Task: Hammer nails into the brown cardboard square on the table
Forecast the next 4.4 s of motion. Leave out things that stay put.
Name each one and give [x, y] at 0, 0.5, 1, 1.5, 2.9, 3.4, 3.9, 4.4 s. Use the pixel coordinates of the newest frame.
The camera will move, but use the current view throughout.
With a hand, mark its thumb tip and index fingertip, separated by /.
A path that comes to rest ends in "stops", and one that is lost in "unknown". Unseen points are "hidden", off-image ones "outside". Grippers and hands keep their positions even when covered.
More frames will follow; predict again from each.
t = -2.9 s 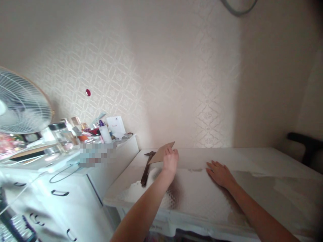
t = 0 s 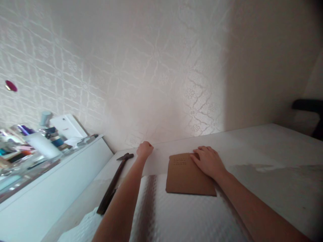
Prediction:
small metal nail: hidden hidden hidden hidden hidden [173, 152] [174, 160] [174, 160]
left hand: [150, 149]/[151, 148] [163, 147]/[162, 145] [171, 144]/[171, 142] [169, 143]/[170, 142] [172, 142]/[171, 141] [172, 151]/[173, 151] [172, 161]/[174, 161] [173, 162]/[174, 162]

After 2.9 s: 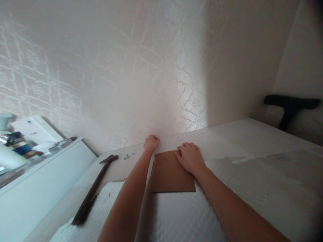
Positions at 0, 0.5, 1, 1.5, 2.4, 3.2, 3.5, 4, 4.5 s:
hammer with dark wooden handle: [95, 186] [95, 186] [95, 186] [95, 186] [95, 186] [90, 184] [106, 163] [200, 157] [218, 154]
small metal nail: hidden [145, 161] [129, 175] [127, 176] [130, 176] hidden hidden hidden hidden
left hand: [158, 140]/[158, 140] [157, 151]/[158, 150] [157, 161]/[159, 160] [158, 162]/[159, 161] [156, 158]/[157, 158] [93, 185]/[92, 187] [105, 170]/[111, 174] [184, 156]/[196, 169] [152, 160]/[153, 157]
right hand: [177, 152]/[179, 152] [177, 152]/[179, 151] [178, 153]/[181, 150] [179, 153]/[181, 149] [180, 152]/[180, 148] [195, 160]/[190, 155] [173, 162]/[170, 162] [192, 146]/[189, 155] [209, 147]/[209, 155]

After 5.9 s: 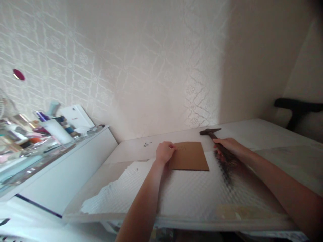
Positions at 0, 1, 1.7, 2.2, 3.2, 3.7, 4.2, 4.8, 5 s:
brown cardboard square: [188, 156] [188, 156] [195, 149] [198, 146] stops
hammer with dark wooden handle: [218, 145] [218, 144] [211, 130] [204, 138] [201, 140] [201, 141] [202, 138] [202, 139] [201, 141]
small metal nail: [175, 149] [185, 140] stops
left hand: [175, 148]/[175, 148] [171, 146]/[171, 144] [187, 155]/[177, 146] [196, 154]/[189, 148] [203, 162]/[196, 151] stops
right hand: [212, 141]/[213, 147] [212, 141]/[214, 146] [215, 139]/[214, 137] [211, 145]/[205, 136] [207, 146]/[202, 138] [208, 147]/[202, 139] [209, 144]/[203, 135] [207, 145]/[202, 138] [207, 146]/[202, 140]

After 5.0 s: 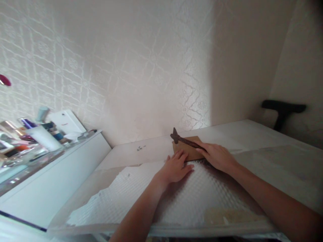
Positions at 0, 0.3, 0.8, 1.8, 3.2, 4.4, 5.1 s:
hammer with dark wooden handle: [193, 144] [193, 144] [193, 143] [194, 143] [196, 137] [193, 139] [193, 139]
right hand: [199, 149]/[194, 142] [199, 149]/[194, 141] [199, 148]/[194, 141] [200, 148]/[195, 140] [203, 145]/[204, 142] [201, 147]/[200, 143] [201, 147]/[201, 141]

